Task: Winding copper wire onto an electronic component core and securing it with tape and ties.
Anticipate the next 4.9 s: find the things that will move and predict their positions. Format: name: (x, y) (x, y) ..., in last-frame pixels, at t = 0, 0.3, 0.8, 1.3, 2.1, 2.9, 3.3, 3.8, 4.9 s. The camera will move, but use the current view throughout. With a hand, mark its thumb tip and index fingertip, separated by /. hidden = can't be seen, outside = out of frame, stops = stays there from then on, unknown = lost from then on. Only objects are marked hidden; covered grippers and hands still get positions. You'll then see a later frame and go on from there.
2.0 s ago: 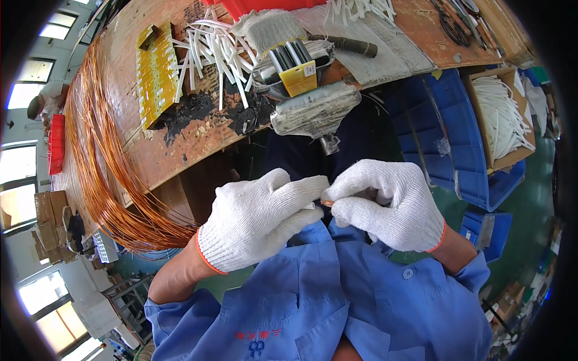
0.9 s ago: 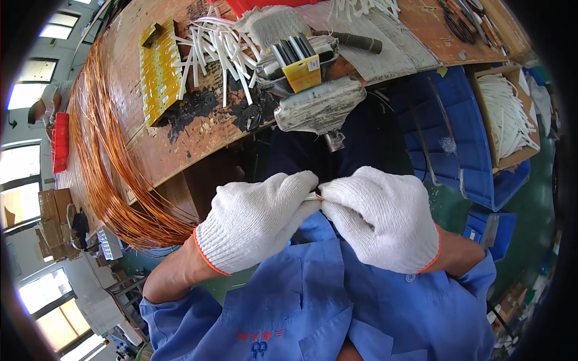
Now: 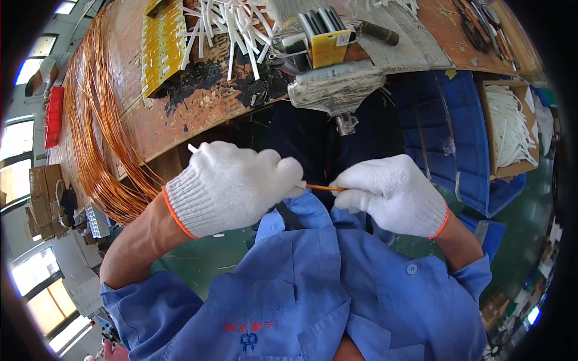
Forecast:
bunch of copper wire strands: (323, 188) (326, 173) (248, 132) (263, 122) (321, 59) (371, 68) (373, 61) (377, 57) (324, 59)
white insulating sleeve: (298, 183) (283, 166) (284, 151) (303, 143) hidden (325, 149) (326, 151) (327, 148) (336, 149)
left hand: (290, 197)/(275, 181) (277, 180)/(256, 171) (349, 194)/(342, 187) (362, 201)/(355, 190) (318, 102)/(306, 74) (316, 101)/(313, 74) (316, 97)/(313, 68) (319, 91)/(312, 63) (329, 85)/(308, 54)
right hand: (337, 206)/(339, 188) (357, 192)/(357, 167) (377, 199)/(375, 185) (393, 190)/(388, 181) (366, 53)/(353, 44) outside outside outside (338, 67)/outside

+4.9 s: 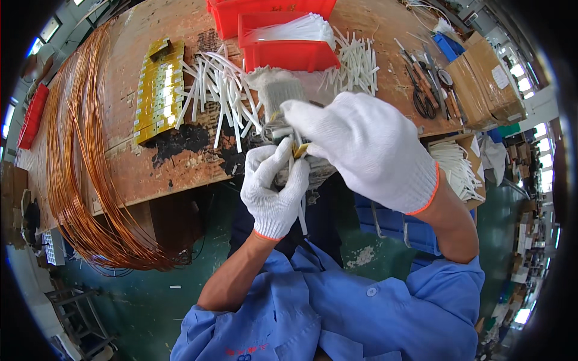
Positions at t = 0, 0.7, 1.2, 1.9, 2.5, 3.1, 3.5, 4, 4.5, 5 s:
bunch of copper wire strands: (302, 150) (308, 151) (304, 144) (298, 145) (297, 145) (306, 156) (315, 163) (307, 154) (301, 149) (307, 151)
white insulating sleeve: (302, 215) (296, 187) (292, 166) stops
white cable tie: (297, 139) (306, 146) (313, 151) (313, 151) (313, 151) (313, 151) (313, 151) (318, 148) stops
left hand: (299, 165)/(288, 141) (311, 171)/(294, 146) (304, 167)/(278, 136) (300, 161)/(265, 131) (308, 160)/(287, 134) (303, 159)/(291, 133) (327, 168)/(302, 127) (327, 161)/(301, 129) (320, 155)/(299, 133) (334, 179)/(312, 148)
right hand: (312, 159)/(292, 106) (300, 213)/(304, 203) (321, 125)/(328, 129) (298, 117)/(314, 119) (285, 123)/(292, 118) (278, 136)/(287, 127) (330, 206)/(332, 189) (343, 167)/(349, 171) (310, 111)/(321, 117) (272, 156)/(274, 135)

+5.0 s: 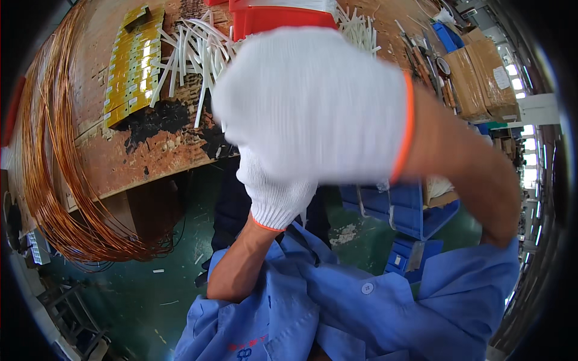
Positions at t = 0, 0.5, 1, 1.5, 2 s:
bunch of copper wire strands: (292, 131) (301, 134) (297, 135) (293, 136) (275, 133)
white cable tie: (305, 127) (305, 127) (305, 127) (305, 127) (296, 139)
left hand: (321, 159)/(295, 126) (331, 148)/(286, 103) (293, 142)/(266, 120) (307, 136)/(277, 107) (311, 145)/(284, 118)
right hand: (253, 141)/(254, 115) (334, 200)/(339, 187) (273, 168)/(270, 147) (289, 222)/(287, 196) (284, 92)/(300, 102)

